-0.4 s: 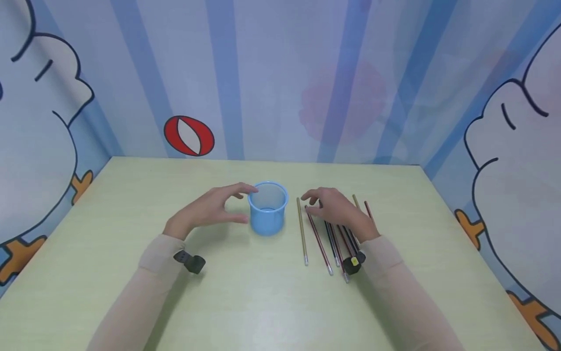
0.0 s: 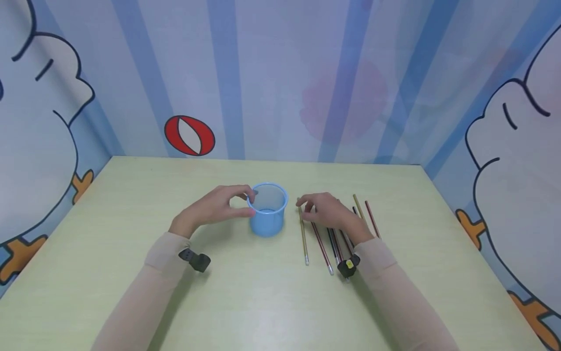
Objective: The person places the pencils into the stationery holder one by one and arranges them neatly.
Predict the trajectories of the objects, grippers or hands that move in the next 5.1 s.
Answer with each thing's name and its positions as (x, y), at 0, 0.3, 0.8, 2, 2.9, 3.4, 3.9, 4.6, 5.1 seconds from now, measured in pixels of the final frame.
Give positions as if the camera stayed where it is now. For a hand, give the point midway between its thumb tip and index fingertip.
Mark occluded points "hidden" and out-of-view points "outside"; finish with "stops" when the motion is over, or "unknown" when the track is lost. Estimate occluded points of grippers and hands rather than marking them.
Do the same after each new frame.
yellow pencil: (303, 231) (303, 231) (304, 233) (309, 219) (306, 189) (301, 168) (286, 160) (266, 188) (263, 191)
right hand: (297, 208) (294, 209) (292, 208) (298, 197) (302, 174) (301, 155) (286, 151) (268, 174) (264, 178)

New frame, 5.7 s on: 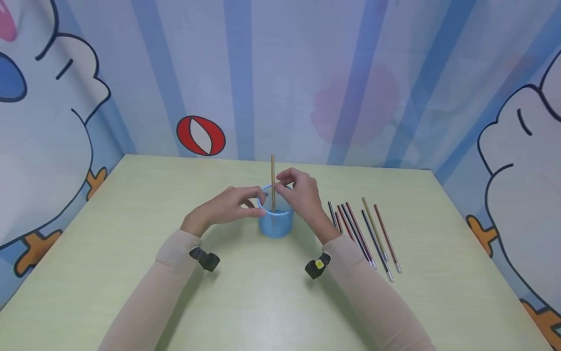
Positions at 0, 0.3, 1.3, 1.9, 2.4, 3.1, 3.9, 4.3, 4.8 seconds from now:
red striped pencil: (332, 242) (332, 242) (332, 242) (332, 242) (333, 243) (333, 241) (331, 229) (326, 217) (319, 201)
right hand: (277, 181) (280, 180) (311, 194) (317, 208) (315, 212) (317, 209) (317, 194) (316, 182) (313, 166)

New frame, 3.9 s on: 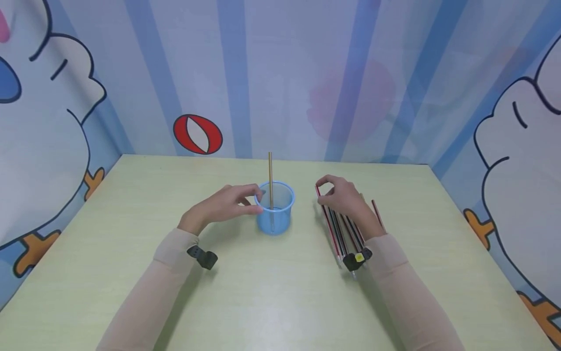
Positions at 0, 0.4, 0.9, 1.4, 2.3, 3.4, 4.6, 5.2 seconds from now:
red striped pencil: (329, 225) (324, 213) (316, 197) (311, 185) (305, 165) (285, 188) (276, 190) (276, 190)
right hand: (314, 191) (313, 178) (310, 163) (311, 151) (316, 136) (287, 161) (281, 163) (305, 173)

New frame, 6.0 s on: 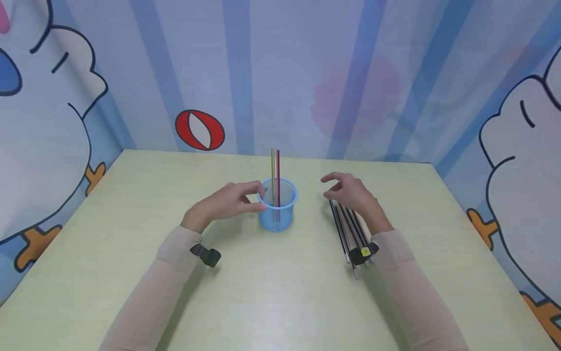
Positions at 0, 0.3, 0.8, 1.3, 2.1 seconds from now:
right hand: (320, 186) (323, 194) (323, 201) (319, 204) (318, 196)

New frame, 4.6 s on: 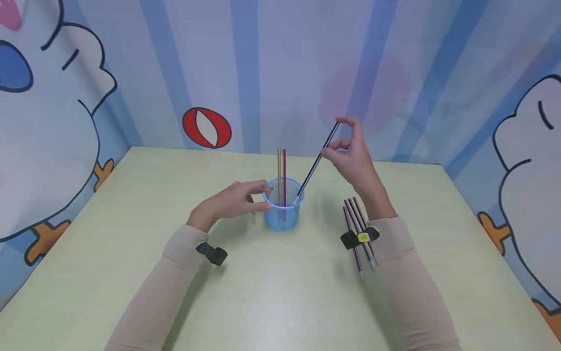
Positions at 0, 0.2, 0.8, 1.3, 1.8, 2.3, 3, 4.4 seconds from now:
dark blue striped pencil: (316, 162) (313, 162) (299, 180) (294, 187) stops
right hand: (325, 137) (324, 137) (308, 152) (298, 162) (297, 161) (313, 164) (334, 184) (333, 205)

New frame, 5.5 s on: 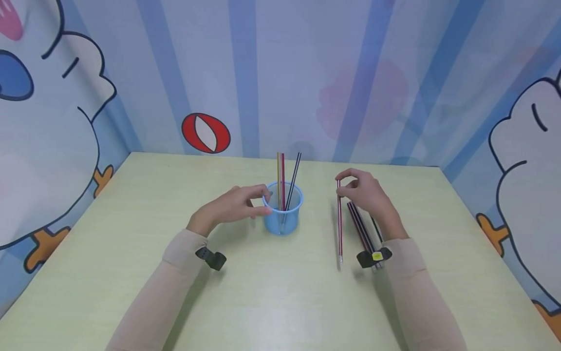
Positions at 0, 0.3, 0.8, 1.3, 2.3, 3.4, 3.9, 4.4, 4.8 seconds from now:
red striped pencil: (340, 224) (334, 215) (331, 204) (330, 181) (306, 185) (296, 190) stops
right hand: (332, 184) (331, 176) (334, 167) (342, 150) (322, 152) (303, 162) (313, 162) (331, 171) (342, 184)

